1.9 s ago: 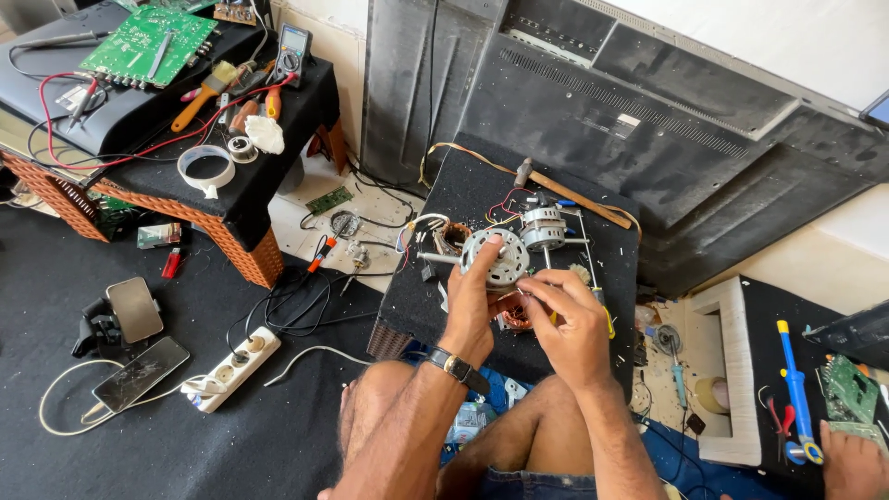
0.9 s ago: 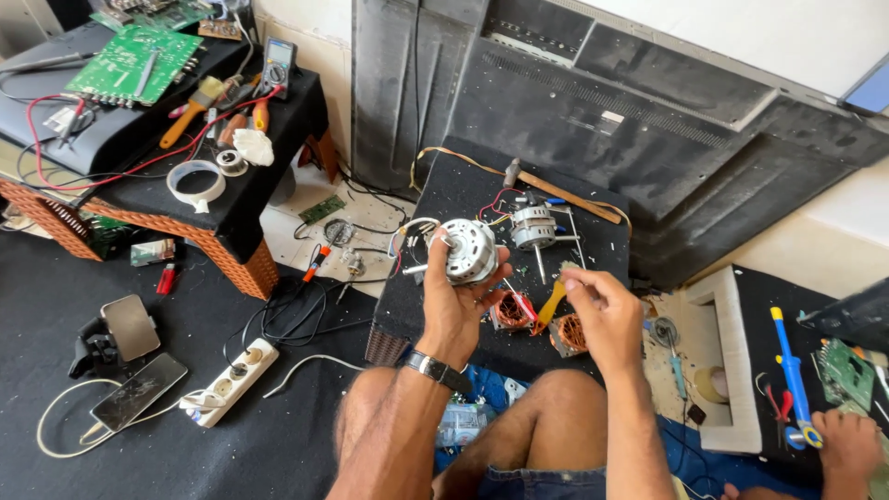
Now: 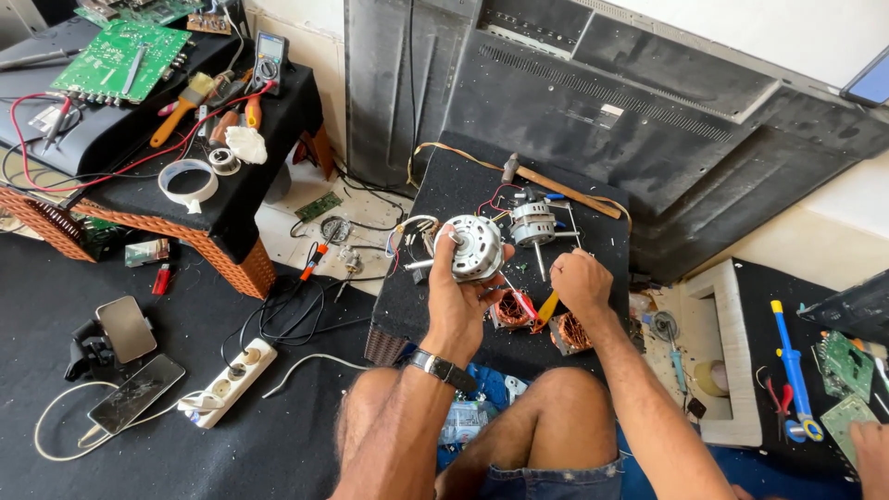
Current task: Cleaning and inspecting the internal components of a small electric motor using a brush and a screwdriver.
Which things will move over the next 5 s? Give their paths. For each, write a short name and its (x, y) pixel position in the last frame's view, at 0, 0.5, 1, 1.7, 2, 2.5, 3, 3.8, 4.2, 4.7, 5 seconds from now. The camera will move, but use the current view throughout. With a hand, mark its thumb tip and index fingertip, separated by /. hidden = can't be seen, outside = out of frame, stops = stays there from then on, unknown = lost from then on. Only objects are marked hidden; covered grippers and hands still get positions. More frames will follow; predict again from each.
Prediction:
left hand: (445, 230)/(484, 242) (446, 230)/(483, 242) (458, 233)/(493, 247) (449, 232)/(493, 239) (449, 233)/(494, 239) (451, 229)/(494, 238) (452, 230)/(493, 240) (467, 232)/(485, 241) (472, 234)/(471, 248) (489, 242)/(464, 250) (483, 240)/(460, 249)
right hand: (556, 271)/(555, 271) (556, 270)/(556, 271) (556, 272)/(548, 268) (523, 275)/(523, 271) (510, 278)/(511, 272) (502, 284)/(509, 269) (504, 285)/(509, 272) (508, 285)/(522, 272) (524, 288)/(528, 266) (522, 287)/(523, 256) (526, 287)/(526, 255)

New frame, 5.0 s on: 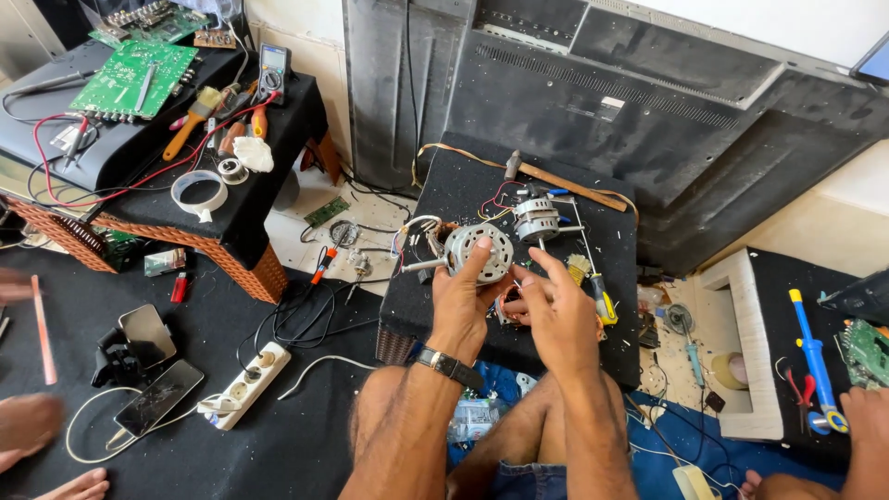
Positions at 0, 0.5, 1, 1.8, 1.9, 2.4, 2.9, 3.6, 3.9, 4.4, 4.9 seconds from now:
red-handled screwdriver: (526, 296) (526, 296) (531, 289) (558, 278) (558, 277) (551, 281) (559, 283) (556, 281) (560, 284) (559, 275) (555, 284)
left hand: (484, 238)/(464, 248) (479, 233)/(459, 245) (478, 234)/(462, 245) (489, 238)/(462, 248) (488, 238)/(461, 248) (492, 239)/(464, 247) (497, 241)/(467, 248) (502, 244)/(473, 254) stops
right hand: (528, 283)/(528, 251) (600, 288)/(601, 275) (534, 302)/(538, 294) (572, 280)/(573, 273) (572, 278)/(571, 270) (557, 276)/(565, 274) (551, 268)/(562, 279) (542, 270)/(554, 272) (553, 276)/(560, 288) (548, 268)/(557, 256) (549, 282)/(558, 273)

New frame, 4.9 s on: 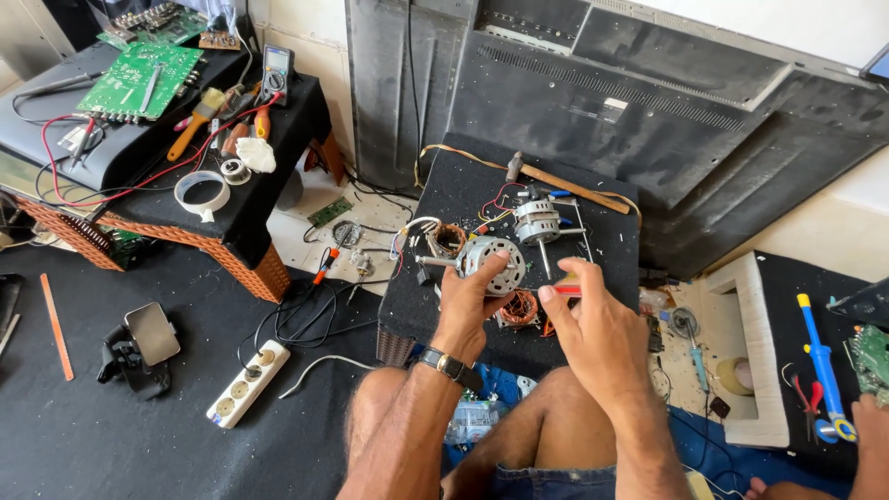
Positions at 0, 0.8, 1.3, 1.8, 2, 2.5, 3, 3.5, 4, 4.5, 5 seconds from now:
small silver electric motor: (492, 265) (496, 266) (501, 268) (508, 269) (509, 268) (510, 260) (521, 255) (521, 244) (515, 244) (506, 242) (507, 244)
red-handled screwdriver: (554, 290) (561, 295) (566, 295) (572, 299) (563, 300) (568, 297) (577, 313) (570, 316) (550, 304) stops
left hand: (504, 252)/(478, 261) (513, 251)/(481, 262) (516, 253)/(482, 265) (526, 252)/(495, 264) (526, 252)/(497, 263) (528, 246)/(498, 258) (549, 247)/(508, 240) (546, 253)/(512, 229) (511, 228)/(509, 227) (490, 229)/(495, 224) (493, 232)/(498, 222)
right hand: (548, 288)/(558, 278) (559, 291)/(554, 275) (557, 294)/(562, 283) (556, 294)/(570, 290) (555, 301)/(549, 294) (559, 297)/(563, 291) (565, 299)/(569, 302) (559, 308)/(565, 329) (549, 316)/(538, 334) (544, 314)/(545, 312) (540, 313)/(545, 310)

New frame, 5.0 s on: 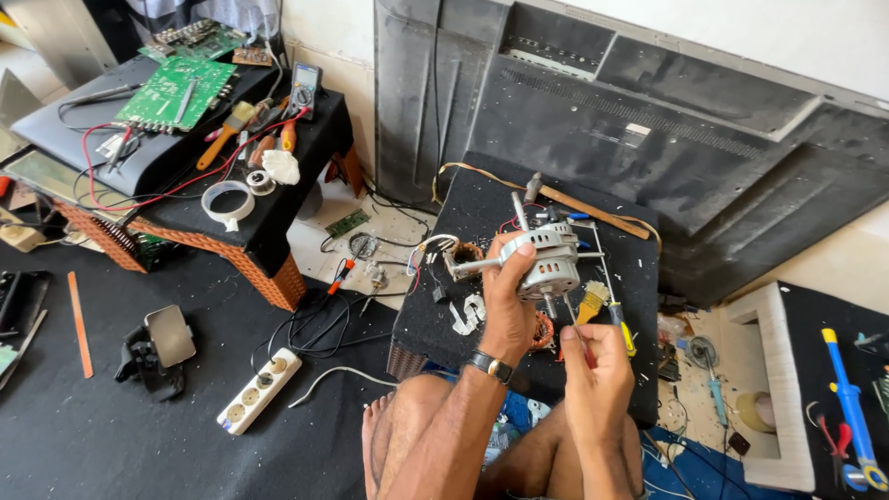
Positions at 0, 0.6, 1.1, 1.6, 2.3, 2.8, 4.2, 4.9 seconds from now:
small silver electric motor: (539, 264) (537, 263) (534, 265) (531, 269) (526, 264) (523, 264) (542, 282) (542, 283)
red-handled screwdriver: (576, 328) (573, 322) (575, 340) (567, 338) (565, 348) (589, 331) (618, 331) (604, 326)
left hand: (527, 252)/(531, 242) (521, 252)/(530, 240) (504, 248)/(546, 229) (493, 253)/(558, 231) (489, 247)/(547, 231) (491, 240)/(514, 238) (524, 259)/(544, 270) (529, 259)/(526, 269)
right hand: (568, 335)/(573, 332) (567, 336)/(572, 334) (590, 334)/(567, 341) (564, 346)/(567, 335) (583, 339)/(563, 332) (598, 361)/(594, 330) (606, 329)/(609, 321) (595, 331)/(610, 318)

